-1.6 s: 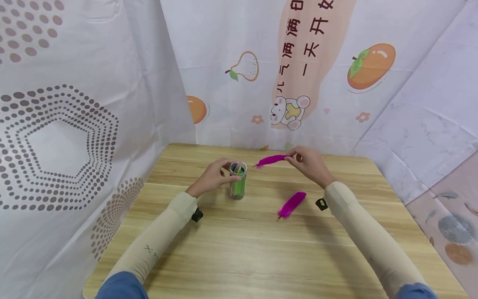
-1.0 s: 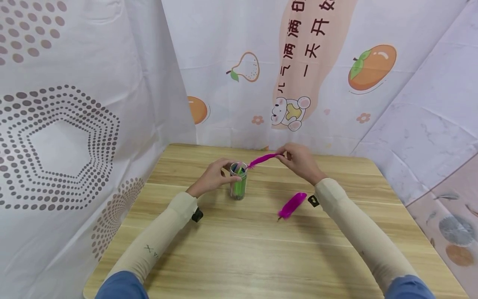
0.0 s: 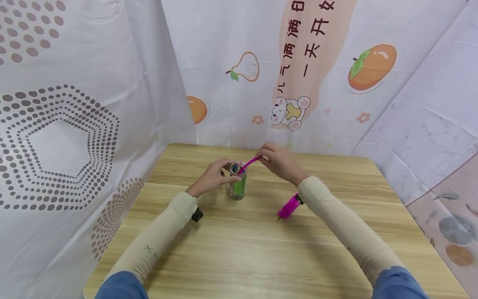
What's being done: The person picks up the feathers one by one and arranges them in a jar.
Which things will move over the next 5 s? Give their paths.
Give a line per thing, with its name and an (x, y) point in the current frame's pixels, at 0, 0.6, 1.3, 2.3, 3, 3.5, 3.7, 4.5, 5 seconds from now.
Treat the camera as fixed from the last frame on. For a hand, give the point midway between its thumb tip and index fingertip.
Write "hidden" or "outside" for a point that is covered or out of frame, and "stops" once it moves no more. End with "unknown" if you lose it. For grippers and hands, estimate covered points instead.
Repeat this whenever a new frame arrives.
magenta feather: (248, 164) (239, 175) (238, 182) stops
right hand: (256, 160) (239, 169) (241, 168) (286, 182) (300, 197) (300, 198) (299, 199) (303, 204) (303, 197)

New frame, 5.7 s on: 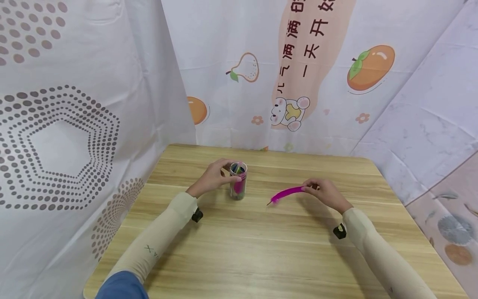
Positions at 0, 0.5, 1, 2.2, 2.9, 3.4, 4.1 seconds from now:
magenta feather: (286, 192) (283, 187) (280, 178) (269, 157) (259, 156) (253, 159) (241, 167)
right hand: (302, 191) (299, 185) (296, 175) (288, 154) (275, 150) (264, 154) (246, 162)

